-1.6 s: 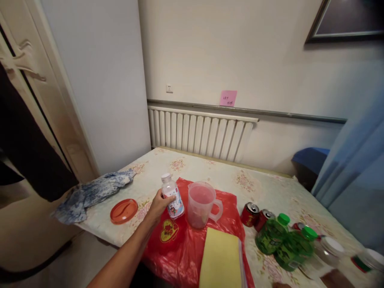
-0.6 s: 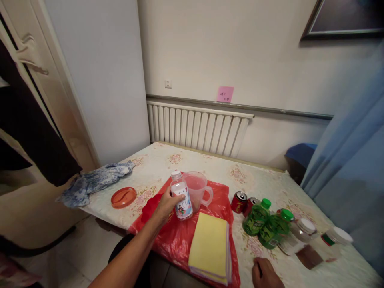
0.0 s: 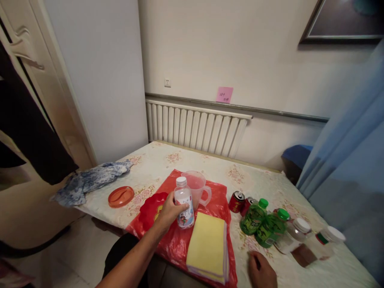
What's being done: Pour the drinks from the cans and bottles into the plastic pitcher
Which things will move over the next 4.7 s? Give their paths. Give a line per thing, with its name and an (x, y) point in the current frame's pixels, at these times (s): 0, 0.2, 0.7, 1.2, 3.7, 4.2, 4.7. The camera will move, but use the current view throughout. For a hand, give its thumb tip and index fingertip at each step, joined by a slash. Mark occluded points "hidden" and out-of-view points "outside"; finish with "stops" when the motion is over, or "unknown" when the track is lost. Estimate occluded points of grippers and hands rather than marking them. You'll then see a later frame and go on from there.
small clear bottle with white and pink label: (184, 205) (189, 216) (198, 232) (193, 236) (180, 245) (186, 245) (190, 246)
white bottle cap: (181, 182) (189, 192) (206, 216) (206, 214) (205, 236) (205, 236) hidden
translucent plastic pitcher: (196, 189) (196, 189) (196, 189) (196, 189) (197, 185) (218, 220) (229, 238)
left hand: (188, 204)/(183, 194) (193, 218)/(189, 204) (199, 245)/(199, 225) (193, 251)/(194, 231) (181, 260)/(180, 239) (184, 264)/(186, 238) unknown
right hand: (251, 256)/(249, 254) (232, 237)/(230, 236) (203, 219)/(203, 206) (205, 215)/(204, 209) (217, 179)/(220, 187) (239, 203)/(245, 214) (243, 223)/(251, 232)

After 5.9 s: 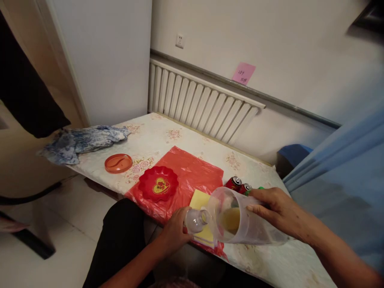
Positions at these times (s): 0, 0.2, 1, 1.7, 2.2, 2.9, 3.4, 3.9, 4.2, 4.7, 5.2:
small clear bottle with white and pink label: (194, 221) (194, 221) (195, 223) (195, 224) (194, 224) (189, 220) (184, 220) (182, 218) (183, 219) (186, 221) (190, 224)
translucent plastic pitcher: (243, 218) (242, 218) (240, 218) (240, 217) (239, 217) (228, 207) (202, 168) (192, 171) stops
left hand: (189, 236)/(193, 211) (190, 237)/(193, 212) (190, 236)/(192, 212) (189, 238)/(191, 212) (189, 238)/(192, 212) (188, 236)/(189, 213) (186, 234)/(186, 212) (186, 232)/(185, 211) (182, 234)/(183, 209) (182, 238)/(186, 213) (186, 240)/(190, 216)
right hand: (245, 203)/(257, 214) (244, 202)/(256, 213) (239, 203)/(253, 212) (240, 204)/(254, 212) (238, 204)/(252, 211) (243, 192)/(247, 201) (220, 165)/(221, 172) (208, 171)/(208, 177) (213, 177)/(213, 174) (204, 212)/(203, 207) (216, 220)/(202, 208)

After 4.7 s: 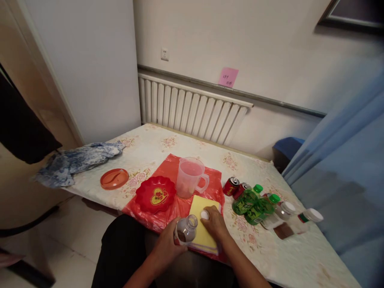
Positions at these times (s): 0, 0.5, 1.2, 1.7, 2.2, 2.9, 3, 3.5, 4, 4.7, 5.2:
small clear bottle with white and pink label: (185, 230) (189, 232) (193, 235) (192, 235) (194, 232) (221, 224) (226, 223) (252, 232) (280, 234) (287, 231) (287, 232)
white bottle cap: (205, 215) (206, 222) (205, 229) (205, 227) (211, 222) (235, 213) (241, 214) (270, 221) (299, 225) (306, 222) (306, 223)
left hand: (183, 248)/(185, 221) (187, 250)/(189, 225) (189, 252)/(193, 228) (189, 252)/(193, 229) (192, 248)/(195, 223) (220, 238)/(220, 214) (225, 238)/(225, 214) (254, 248)/(254, 222) (234, 237)/(231, 227) (223, 241)/(219, 233) (210, 241)/(209, 232)
right hand: (205, 218)/(203, 213) (213, 226)/(199, 214) (205, 232)/(198, 227) (203, 232)/(197, 224) (204, 233)/(200, 215) (231, 246)/(230, 217) (232, 248)/(232, 218) (245, 242)/(248, 222) (274, 236)/(282, 230) (281, 230)/(289, 231) (285, 244)/(291, 245)

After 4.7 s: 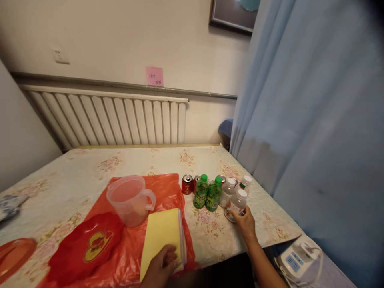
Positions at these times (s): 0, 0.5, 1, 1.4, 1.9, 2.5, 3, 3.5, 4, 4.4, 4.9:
left hand: (178, 262)/(177, 252) (165, 272)/(166, 258) (145, 269)/(145, 264) (146, 269)/(145, 262) (151, 265)/(153, 258) (156, 257)/(154, 230) (156, 238)/(154, 209) (158, 240)/(155, 209) (159, 241)/(155, 210) (166, 245)/(168, 223) (176, 259)/(184, 243)
right hand: (231, 209)/(238, 205) (236, 219)/(242, 216) (210, 240)/(208, 236) (209, 241)/(207, 238) (208, 244)/(207, 242) (198, 237)/(198, 227) (187, 228)/(186, 202) (189, 230)/(186, 204) (192, 231)/(189, 204) (222, 218)/(227, 206) (231, 205)/(240, 197)

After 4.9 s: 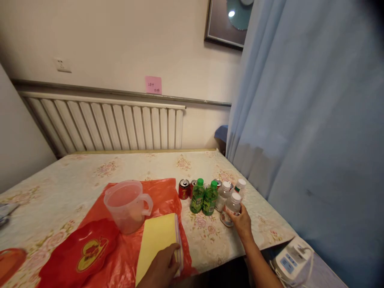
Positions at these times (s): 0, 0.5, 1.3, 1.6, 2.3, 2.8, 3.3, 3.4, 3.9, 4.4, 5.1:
small clear bottle with white and pink label: (231, 209) (193, 237) (120, 247) (81, 221) (85, 195) (98, 190) (97, 191) (98, 190) (103, 190) (97, 198) (123, 262)
white bottle cap: (236, 197) (201, 217) (169, 220) (173, 230) (176, 238) (177, 240) (172, 243) (172, 243) (171, 245) (167, 246) (144, 233)
left hand: (173, 264)/(181, 248) (192, 270)/(186, 226) (109, 272)/(118, 240) (62, 246)/(73, 227) (63, 197)/(77, 190) (92, 188)/(93, 180) (100, 194)/(95, 183) (99, 194)/(95, 184) (97, 188)/(100, 183) (76, 210)/(86, 196) outside/(126, 258)
right hand: (227, 208)/(236, 201) (194, 246)/(195, 223) (164, 224)/(164, 213) (168, 234)/(169, 223) (172, 239)/(172, 228) (173, 242)/(171, 230) (170, 248)/(169, 235) (170, 248)/(170, 235) (168, 250)/(168, 237) (166, 249)/(168, 238) (152, 239)/(138, 225)

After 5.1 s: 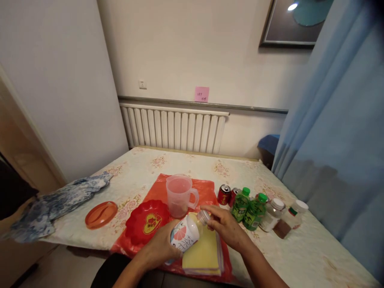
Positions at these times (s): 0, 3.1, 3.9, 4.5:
small clear bottle with white and pink label: (185, 234) (162, 170) stops
white bottle cap: (206, 216) (160, 159) stops
green plastic bottle: hidden (238, 200) (238, 207) (209, 228)
right hand: (210, 223)/(198, 209) (217, 221)/(213, 218) (243, 193)/(241, 192) (214, 214)/(210, 213)

